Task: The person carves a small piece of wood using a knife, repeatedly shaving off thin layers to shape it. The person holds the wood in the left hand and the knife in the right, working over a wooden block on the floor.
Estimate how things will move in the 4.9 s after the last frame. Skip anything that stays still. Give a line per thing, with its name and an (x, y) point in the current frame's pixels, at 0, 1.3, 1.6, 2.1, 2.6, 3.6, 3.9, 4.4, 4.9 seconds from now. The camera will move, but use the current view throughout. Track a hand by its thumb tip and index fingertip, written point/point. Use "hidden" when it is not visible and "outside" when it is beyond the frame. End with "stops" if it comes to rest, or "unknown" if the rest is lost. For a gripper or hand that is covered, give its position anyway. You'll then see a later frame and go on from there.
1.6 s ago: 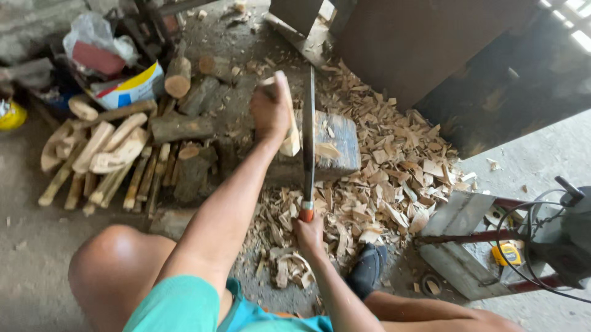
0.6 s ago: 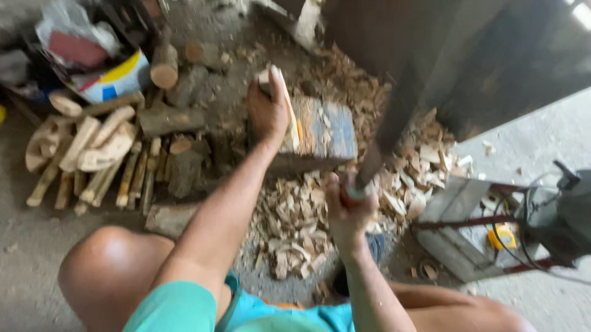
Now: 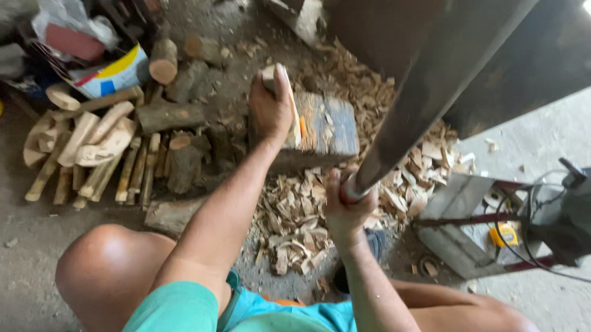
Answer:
partly carved pale wood piece: (289, 109) (290, 108) (277, 132) (285, 167) (287, 170) (305, 141) (306, 137) (300, 145) (303, 157)
long knife with orange handle: (420, 97) (308, 132) (312, 141) (310, 140) (319, 155) (365, 114) (350, 119) (315, 136) (320, 143)
left hand: (281, 67)/(279, 74) (313, 108)/(281, 93) (257, 99)/(259, 102) (262, 129)/(293, 141) (264, 136)/(287, 136) (307, 145)/(310, 128) (303, 143)/(306, 124) (304, 158)/(296, 121) (293, 142)/(300, 138)
right hand: (336, 180)/(339, 184) (299, 208)/(306, 209) (300, 207)/(309, 206) (295, 206)/(301, 203) (315, 209)/(302, 210) (320, 210)/(329, 210) (318, 205)/(327, 207) (305, 208)/(316, 204) (314, 213)/(322, 204)

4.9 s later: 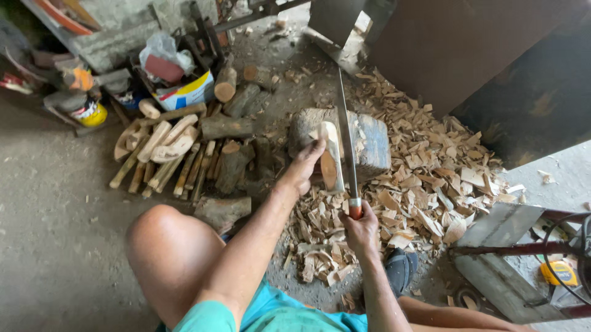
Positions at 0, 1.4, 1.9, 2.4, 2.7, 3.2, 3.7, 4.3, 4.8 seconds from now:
partly carved pale wood piece: (331, 157) (320, 119) (319, 121) (318, 116) (318, 106) (318, 106) (321, 111) (321, 109) (319, 104)
long knife with orange handle: (348, 148) (364, 115) (355, 116) (356, 111) (333, 122) (332, 122) (349, 115) (392, 107) (367, 98)
left hand: (322, 141)/(330, 141) (306, 91)/(309, 91) (308, 92)/(311, 94) (305, 89)/(306, 89) (310, 87)/(313, 88) (314, 86)/(314, 86) (312, 87)/(312, 88) (313, 86)/(313, 87) (313, 79)/(312, 80)
right hand: (340, 213)/(349, 204) (345, 193)/(351, 191) (345, 184)/(350, 183) (344, 189)/(349, 192) (326, 195)/(329, 185) (330, 202)/(332, 188) (342, 194)/(346, 192) (355, 187)/(363, 188) (348, 185)/(355, 182)

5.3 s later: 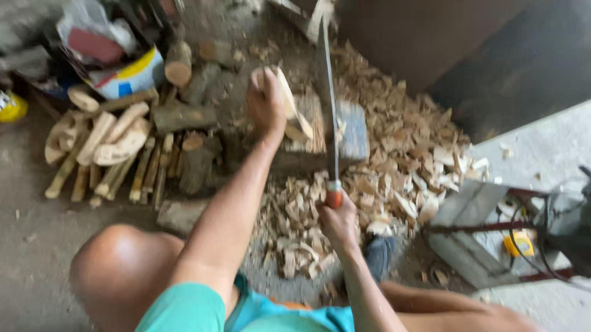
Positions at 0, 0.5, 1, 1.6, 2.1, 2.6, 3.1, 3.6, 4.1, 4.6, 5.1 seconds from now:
partly carved pale wood piece: (289, 104) (290, 94) (298, 93) (297, 94) (298, 97) (299, 94) (297, 95) (295, 92) (295, 93) (301, 99) (302, 135)
long knife with orange handle: (330, 115) (309, 113) (319, 114) (319, 116) (314, 120) (315, 121) (314, 123) (314, 117) (311, 120) (318, 134) (341, 104)
left hand: (268, 62)/(271, 63) (280, 63)/(282, 67) (287, 63)/(285, 65) (288, 65)/(287, 68) (294, 59)/(292, 61) (295, 62)/(292, 63) (287, 61)/(287, 64) (284, 57)/(284, 61) (286, 57)/(287, 61) (312, 112)/(312, 108) (297, 116)/(299, 122)
right hand: (320, 195)/(326, 194) (312, 203)/(316, 196) (306, 202)/(314, 197) (305, 197)/(313, 192) (306, 203)/(310, 193) (306, 204)/(310, 196) (310, 201)/(312, 191) (307, 199)/(312, 191) (308, 200)/(313, 191) (306, 208)/(313, 207) (330, 203)/(334, 192)

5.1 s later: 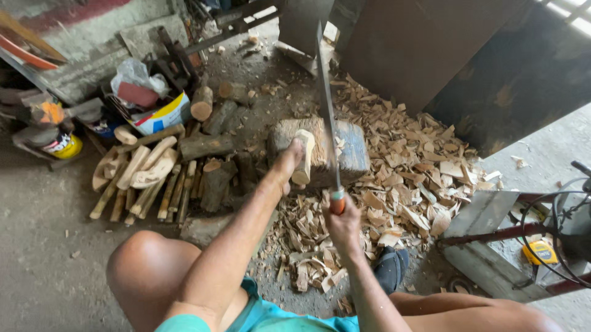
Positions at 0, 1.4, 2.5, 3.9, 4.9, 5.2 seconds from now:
partly carved pale wood piece: (303, 156) (303, 137) (299, 152) (298, 153) (299, 156) (298, 161)
long knife with orange handle: (330, 124) (317, 131) (431, 130) (458, 116) (318, 139) (323, 119)
left hand: (296, 139)/(300, 146) (317, 149)/(307, 122) (303, 151)/(298, 132) (304, 150)/(298, 133) (307, 151)/(304, 140) (306, 159)/(305, 145)
right hand: (328, 211)/(330, 201) (308, 202)/(316, 198) (338, 206)/(342, 204) (354, 177)/(354, 180) (307, 208)/(310, 201) (322, 200)/(325, 195)

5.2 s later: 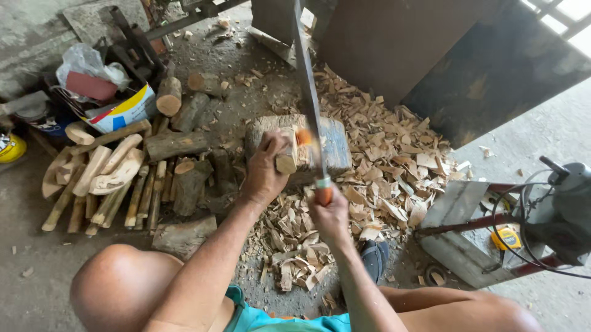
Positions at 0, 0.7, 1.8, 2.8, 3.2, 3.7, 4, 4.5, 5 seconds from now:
partly carved pale wood piece: (286, 154) (283, 149) (281, 145) (271, 116) (270, 114) (271, 115) (274, 125) (271, 120) (269, 117)
long knife with orange handle: (311, 106) (329, 93) (297, 123) (342, 105) (296, 140) (296, 134) (387, 114) (374, 108) (349, 109)
left hand: (295, 151)/(294, 137) (291, 150)/(286, 136) (291, 148)/(285, 136) (260, 84)/(256, 87) (265, 83)/(265, 85) (265, 83)/(261, 85) (264, 88)/(260, 89) stops
right hand: (312, 193)/(316, 188) (319, 178)/(324, 173) (289, 207)/(295, 201) (316, 187)/(320, 188) (302, 216)/(304, 209) (299, 209)/(302, 199) (318, 188)/(322, 189) (327, 186)/(331, 191) (320, 192)/(320, 198)

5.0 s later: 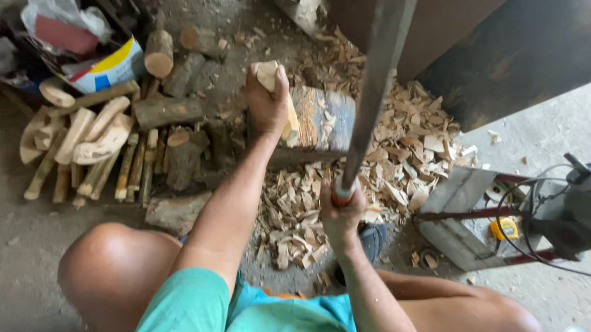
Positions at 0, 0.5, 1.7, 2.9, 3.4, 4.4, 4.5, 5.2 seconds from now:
partly carved pale wood piece: (282, 103) (279, 97) (261, 128) (262, 137) (278, 167) (297, 188) (296, 188) (311, 177)
long knife with orange handle: (371, 101) (308, 127) (327, 109) (304, 142) (303, 138) (308, 136) (311, 140) (305, 130)
left hand: (280, 71)/(276, 71) (280, 76)/(258, 66) (275, 122)/(240, 110) (254, 130)/(239, 111) (259, 163)/(281, 139) (281, 173)/(305, 158) (287, 181)/(306, 160) (314, 198)/(315, 155)
right hand: (330, 190)/(329, 195) (305, 207)/(311, 204) (313, 203)/(321, 203) (297, 216)/(305, 212) (296, 211)/(306, 209) stops

